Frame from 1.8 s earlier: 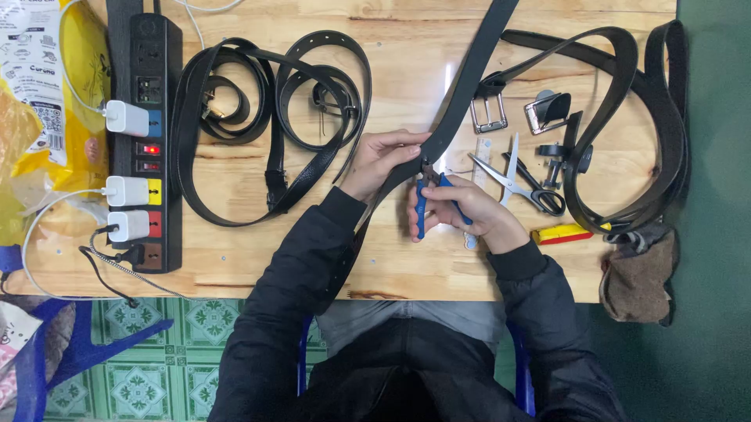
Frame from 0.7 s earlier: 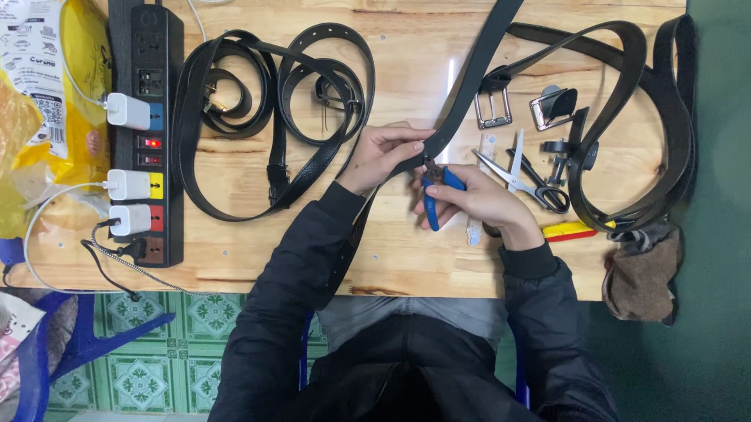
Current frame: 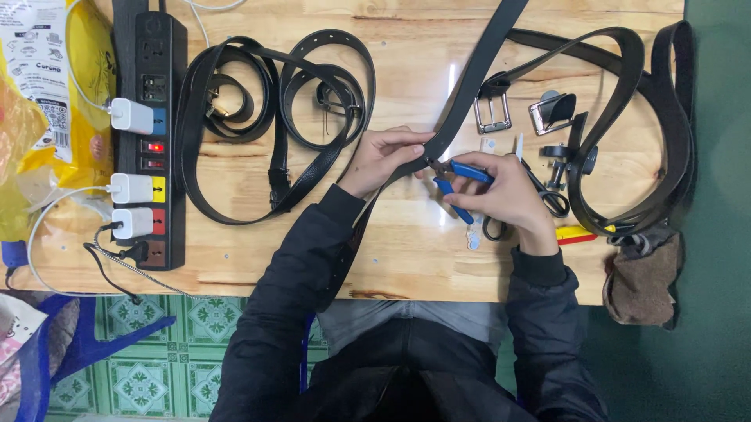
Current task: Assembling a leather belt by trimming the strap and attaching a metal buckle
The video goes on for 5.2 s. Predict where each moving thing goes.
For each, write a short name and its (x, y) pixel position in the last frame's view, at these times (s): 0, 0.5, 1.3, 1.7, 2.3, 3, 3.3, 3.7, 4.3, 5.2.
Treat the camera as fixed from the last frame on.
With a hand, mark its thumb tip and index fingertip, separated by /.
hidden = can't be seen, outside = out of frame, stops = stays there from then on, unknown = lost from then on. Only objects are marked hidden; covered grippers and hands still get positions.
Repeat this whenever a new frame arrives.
black leather belt strap: (434, 147) (436, 146) (422, 134) (427, 140) (423, 135) stops
blue-handled cutting pliers: (455, 182) (461, 186) (445, 177) (446, 178) (448, 175) (434, 180) (436, 175) stops
left hand: (426, 151)/(435, 133) (427, 155)/(436, 138) (412, 133)/(419, 120) (419, 141)/(424, 128) (415, 139)/(422, 125) (409, 133)/(417, 123) stops
right hand: (448, 202)/(443, 169) (461, 208)/(451, 173) (434, 198)/(436, 164) (437, 195)/(437, 163) (437, 192)/(441, 161) (416, 200)/(423, 173) (420, 193)/(430, 166) (419, 193)/(428, 165) (430, 185)/(435, 166) (421, 191)/(429, 166)

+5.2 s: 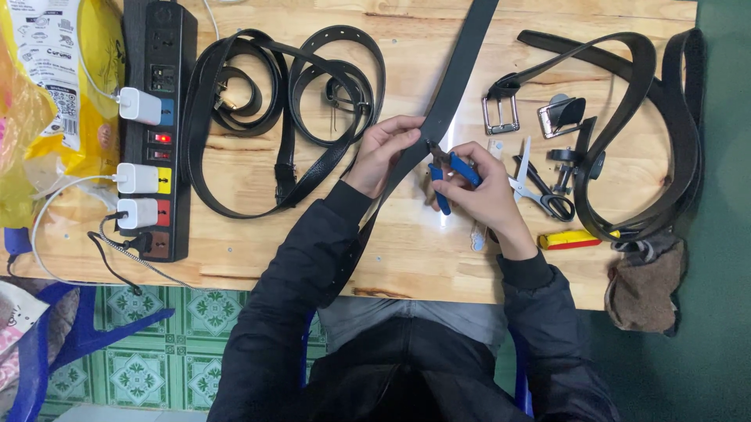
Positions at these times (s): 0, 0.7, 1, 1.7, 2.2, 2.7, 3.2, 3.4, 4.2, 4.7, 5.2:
black leather belt strap: (431, 132) (441, 136) (439, 135) (439, 134) (439, 134) (445, 136) stops
blue-handled cutting pliers: (447, 172) (438, 186) (434, 186) (437, 187) (446, 183) (429, 189) (428, 184) (428, 182) (433, 185) (435, 188) (438, 189)
left hand: (419, 131)/(425, 120) (438, 136)/(445, 120) (434, 136)/(443, 119) (431, 135)/(440, 121) (431, 135)/(440, 121) (441, 141)/(448, 124) (439, 142)/(446, 123) (441, 143)/(447, 122) stops
right hand: (430, 190)/(439, 164) (419, 192)/(432, 179) (420, 195)/(433, 205) (420, 202)/(424, 208) (421, 191)/(450, 203) (421, 191)/(431, 204) (422, 180)/(428, 201) (420, 180)/(431, 203) (423, 175)/(430, 194) (429, 179)/(414, 179) (431, 182)/(418, 183)

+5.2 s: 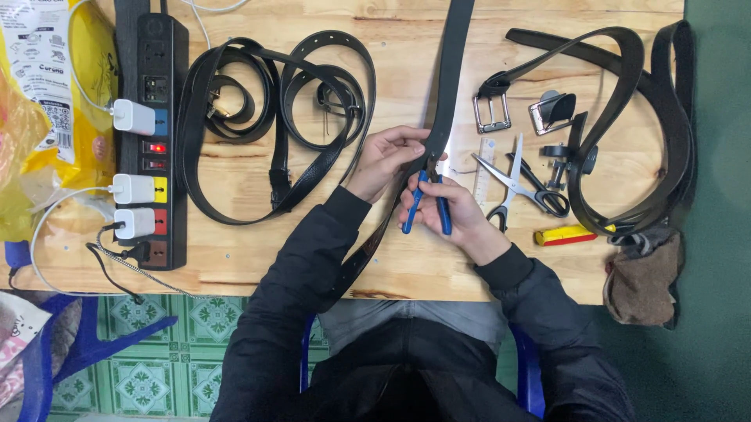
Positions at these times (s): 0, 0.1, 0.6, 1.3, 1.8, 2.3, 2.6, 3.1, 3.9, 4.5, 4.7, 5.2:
black leather belt strap: (435, 142) (434, 142) (434, 141) (431, 140) (426, 136) (434, 144) (440, 149) (448, 157) (440, 149) (449, 157) (443, 150) (435, 142)
blue-handled cutting pliers: (429, 190) (429, 191) (433, 191) (426, 189) (440, 182) (483, 169) (477, 169) (487, 166) (479, 162) (482, 156) (487, 155) (474, 164)
left hand: (430, 150)/(436, 128) (432, 148)/(438, 128) (432, 150)/(438, 128) (426, 147)/(435, 123) (418, 140)/(426, 121) (432, 152)/(436, 130) (437, 161)/(437, 134) (446, 178)/(447, 146) (438, 160)/(440, 136) (448, 179)/(451, 146) (439, 161)/(442, 137) (432, 151)/(434, 132)
right hand: (422, 184)/(410, 185) (422, 184)/(410, 186) (426, 183)/(414, 186) (418, 185)/(403, 184) (433, 182)/(421, 171) (453, 160)/(461, 155) (439, 159)/(457, 161) (451, 162)/(466, 166) (441, 156)/(460, 159) (453, 161)/(463, 156) (460, 154)/(468, 153) (452, 159)/(454, 153)

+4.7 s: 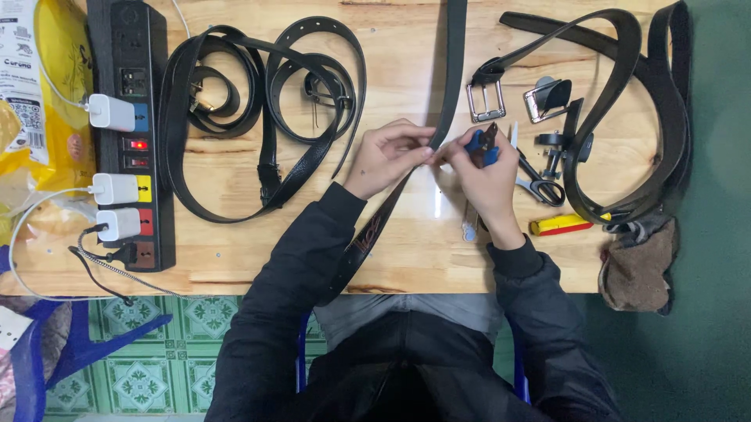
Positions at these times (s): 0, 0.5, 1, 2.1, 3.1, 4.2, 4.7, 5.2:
blue-handled cutting pliers: (482, 145) (470, 155) (435, 182) (455, 157) (432, 190) (437, 194) stops
left hand: (434, 153)/(435, 128) (426, 142)/(428, 122) (413, 140)/(417, 125) (419, 141)/(422, 126) (417, 147)/(423, 135) (423, 161)/(428, 148) stops
right hand: (454, 145)/(463, 144) (446, 150)/(449, 144) (422, 187)/(414, 178) (451, 156)/(438, 153) (418, 189)/(413, 204) (424, 188)/(413, 205) (423, 186)/(419, 205) (426, 186)/(419, 210)

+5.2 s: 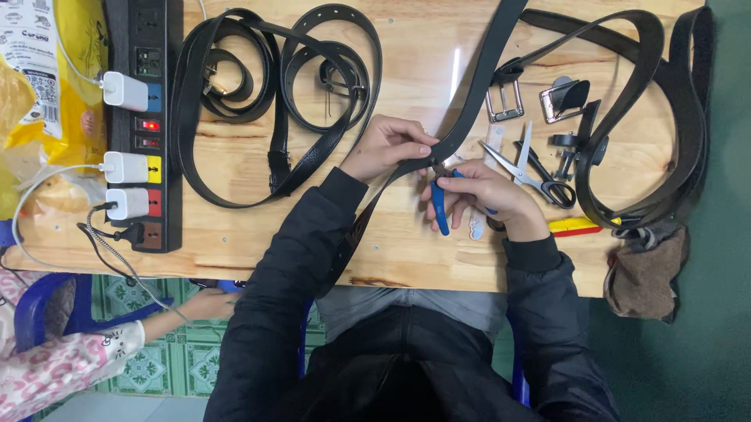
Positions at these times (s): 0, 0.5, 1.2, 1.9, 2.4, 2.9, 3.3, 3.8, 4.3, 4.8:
black leather belt strap: (446, 147) (446, 150) (444, 148) (441, 135) (438, 142) (431, 147) (434, 145) (435, 136) (438, 142) (437, 149)
blue-handled cutting pliers: (446, 189) (444, 190) (442, 190) (464, 176) (486, 150) (483, 145) (480, 145) stops
black-handled scissors: (520, 175) (520, 175) (520, 175) (520, 175) (520, 175) (520, 175) (520, 175) (534, 182) (528, 174) (528, 174)
left hand: (432, 153)/(436, 143) (433, 157)/(437, 146) (431, 154)/(434, 143) (429, 148)/(439, 117) (425, 159)/(444, 123) (420, 161)/(442, 118) (420, 162)/(439, 121) (427, 149)/(435, 119) (429, 138)/(438, 124) (426, 154)/(436, 130)
right hand: (436, 180)/(428, 203) (432, 184)/(426, 208) (428, 179)/(429, 208) (444, 175)/(444, 163) (471, 137)/(480, 134) (451, 146)/(483, 119) (457, 150)/(501, 102) (454, 147)/(483, 123) (442, 149)/(438, 151) (427, 155)/(432, 162)

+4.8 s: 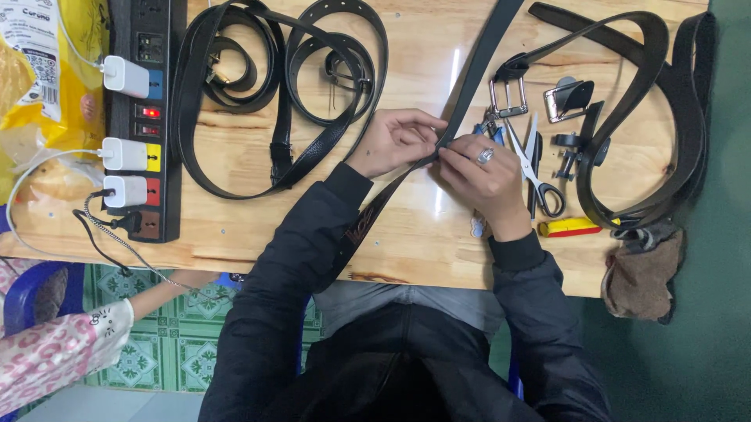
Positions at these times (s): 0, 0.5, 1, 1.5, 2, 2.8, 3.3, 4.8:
black leather belt strap: (444, 143) (442, 147) (440, 145) (439, 159) (433, 158) (434, 154) (434, 154) (432, 125)
left hand: (432, 149)/(442, 125) (432, 158)/(445, 131) (433, 158)/(445, 140) (438, 165)/(445, 154) (434, 159)/(439, 146) (434, 159)/(442, 147) (431, 159)/(441, 149) (434, 142)/(433, 104)
right hand: (434, 148)/(439, 156) (442, 148)/(444, 156) (443, 159)/(445, 163) (447, 165)/(442, 164) (437, 164)/(432, 165) (440, 164)/(435, 163) (440, 162)/(437, 162) (464, 192)/(477, 174)

